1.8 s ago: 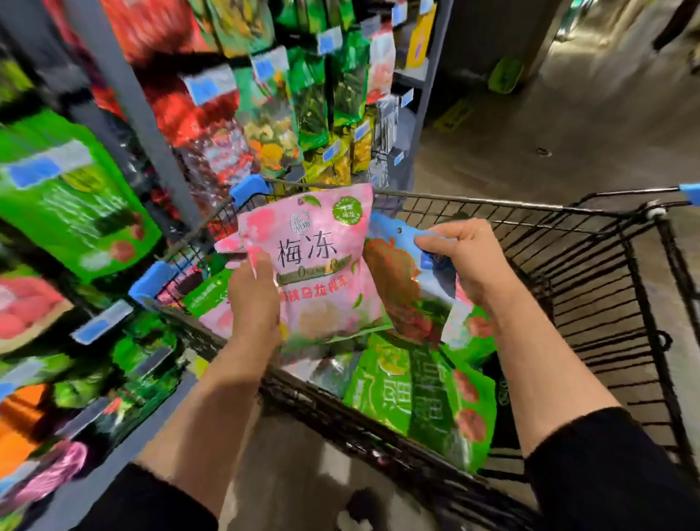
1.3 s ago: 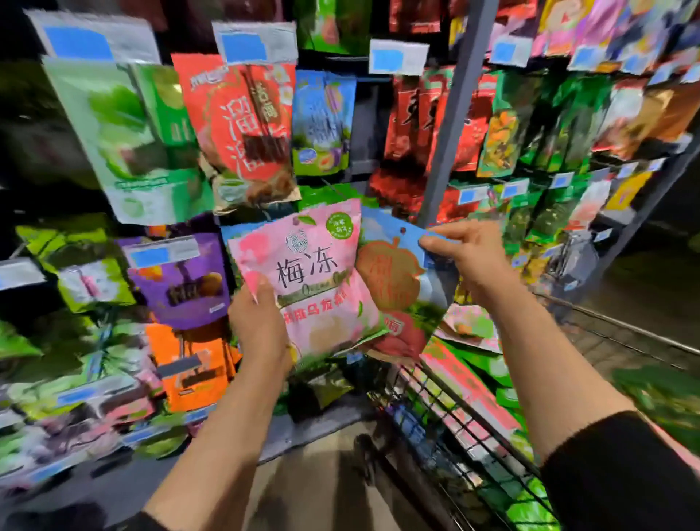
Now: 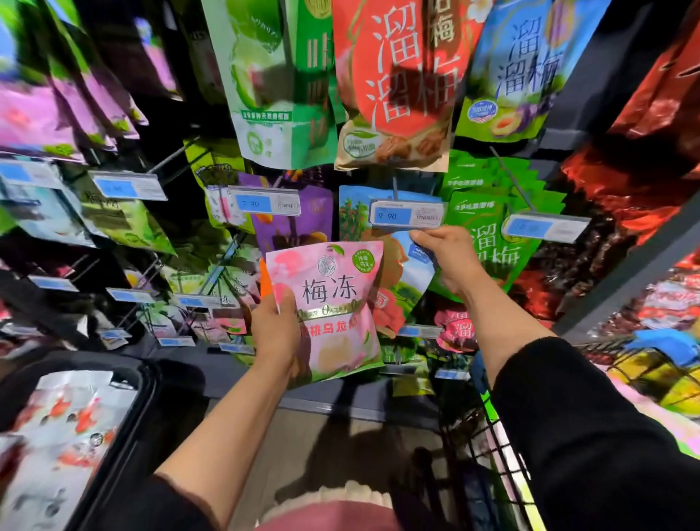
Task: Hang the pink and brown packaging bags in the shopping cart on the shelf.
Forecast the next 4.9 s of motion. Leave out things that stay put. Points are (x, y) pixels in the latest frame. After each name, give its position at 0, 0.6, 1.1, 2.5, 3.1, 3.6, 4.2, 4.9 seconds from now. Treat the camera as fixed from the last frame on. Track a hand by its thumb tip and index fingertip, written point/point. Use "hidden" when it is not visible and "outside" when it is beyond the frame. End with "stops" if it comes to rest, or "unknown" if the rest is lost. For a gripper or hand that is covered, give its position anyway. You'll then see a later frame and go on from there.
blue and brown bayberry bag: (402, 279) (400, 278) (391, 260) (379, 241) stops
pink plum jelly bag: (328, 310) (328, 313) (322, 313) outside outside outside outside outside
left hand: (281, 281)/(297, 307) (281, 287)/(298, 313) (273, 289)/(284, 317) outside outside unknown
right hand: (409, 240)/(407, 237) (410, 229)/(412, 213) (400, 250)/(409, 255) outside outside unknown

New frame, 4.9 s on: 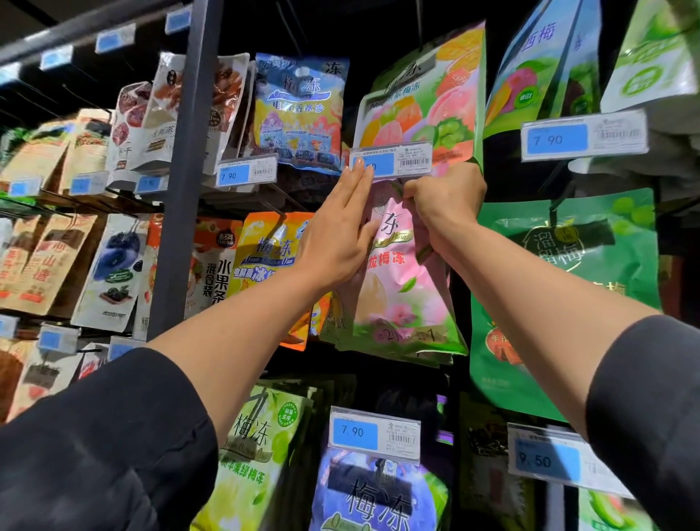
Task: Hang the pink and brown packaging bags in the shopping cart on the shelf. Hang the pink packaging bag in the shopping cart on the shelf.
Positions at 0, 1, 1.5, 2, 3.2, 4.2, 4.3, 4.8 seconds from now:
pink plum jelly bag: (396, 274) (395, 281) (427, 288) stops
left hand: (374, 216)/(366, 163) (382, 240)/(369, 167) outside unknown
right hand: (405, 183)/(415, 182) (394, 271)/(438, 210) outside unknown

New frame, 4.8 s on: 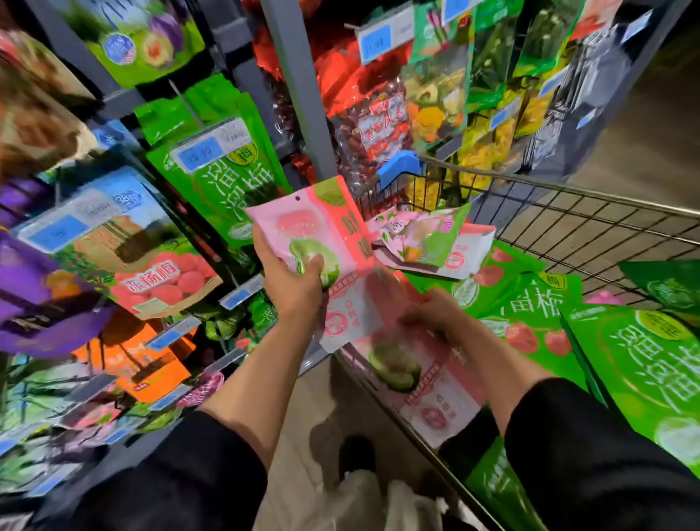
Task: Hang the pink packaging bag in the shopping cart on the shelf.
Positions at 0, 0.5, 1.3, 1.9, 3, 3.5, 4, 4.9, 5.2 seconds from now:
pink peach plum pouch: (326, 257) (351, 248) hidden hidden hidden hidden hidden hidden hidden
pink peach plum pouch: (413, 372) (476, 298) outside hidden hidden hidden hidden hidden hidden
left hand: (318, 257)/(258, 226) (338, 239)/(263, 201) outside unknown
right hand: (399, 318)/(412, 322) (492, 267)/(497, 276) outside unknown

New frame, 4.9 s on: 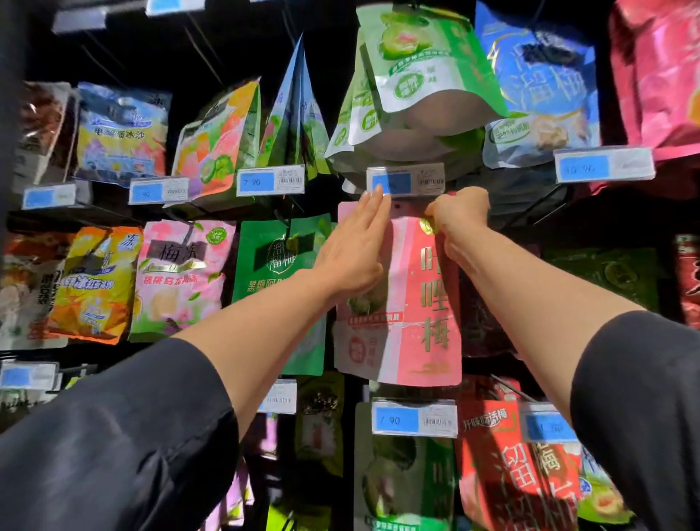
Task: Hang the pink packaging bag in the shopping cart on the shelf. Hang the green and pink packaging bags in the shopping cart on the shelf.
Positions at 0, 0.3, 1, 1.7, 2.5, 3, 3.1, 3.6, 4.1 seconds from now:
left hand: (368, 252)/(384, 188) (359, 249)/(380, 191) (371, 280)/(384, 211) outside unknown
right hand: (430, 207)/(438, 202) (440, 217)/(443, 212) (426, 291)/(462, 274) outside unknown

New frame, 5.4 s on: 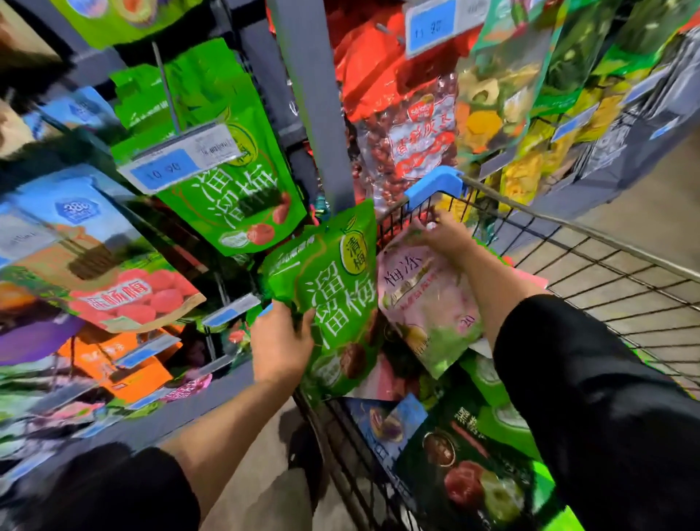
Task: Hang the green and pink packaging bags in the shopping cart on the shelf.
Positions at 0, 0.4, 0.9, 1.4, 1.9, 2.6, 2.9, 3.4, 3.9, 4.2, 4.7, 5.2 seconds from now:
bright green plum bag: (331, 298) (334, 299) (90, 371) outside hidden hidden hidden hidden hidden hidden hidden hidden
pink plum jelly bag: (429, 296) (434, 300) (352, 276) outside hidden hidden hidden hidden hidden hidden hidden hidden
left hand: (307, 303)/(286, 321) (310, 301)/(287, 314) (120, 346)/(99, 341) unknown
right hand: (404, 242)/(420, 231) (421, 257)/(417, 250) (313, 225)/(336, 261) unknown

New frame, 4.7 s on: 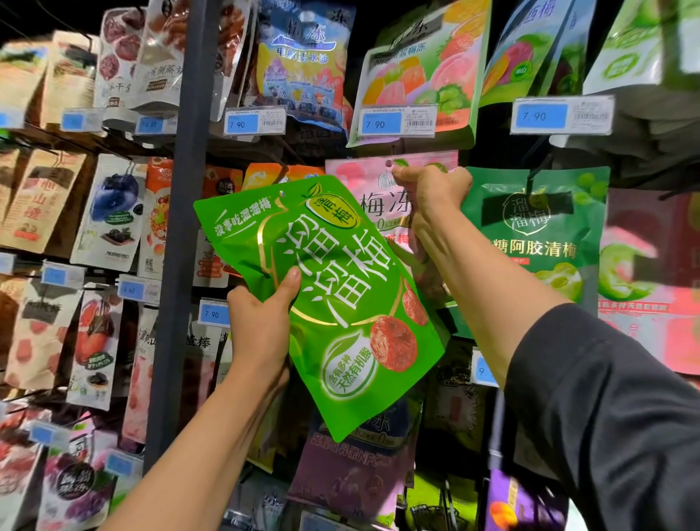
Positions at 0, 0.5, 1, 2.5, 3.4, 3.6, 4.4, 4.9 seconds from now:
bright green plum bag: (328, 296) (334, 295) (331, 302) outside outside outside outside outside
pink plum jelly bag: (392, 224) (394, 212) (388, 220) (414, 238) hidden hidden hidden hidden
left hand: (305, 264)/(285, 272) (310, 269)/(303, 268) (307, 272)/(302, 272) (609, 469)/(614, 451) outside outside outside outside
right hand: (391, 174)/(427, 171) (393, 147)/(424, 153) (412, 161)/(427, 163) outside outside outside outside outside

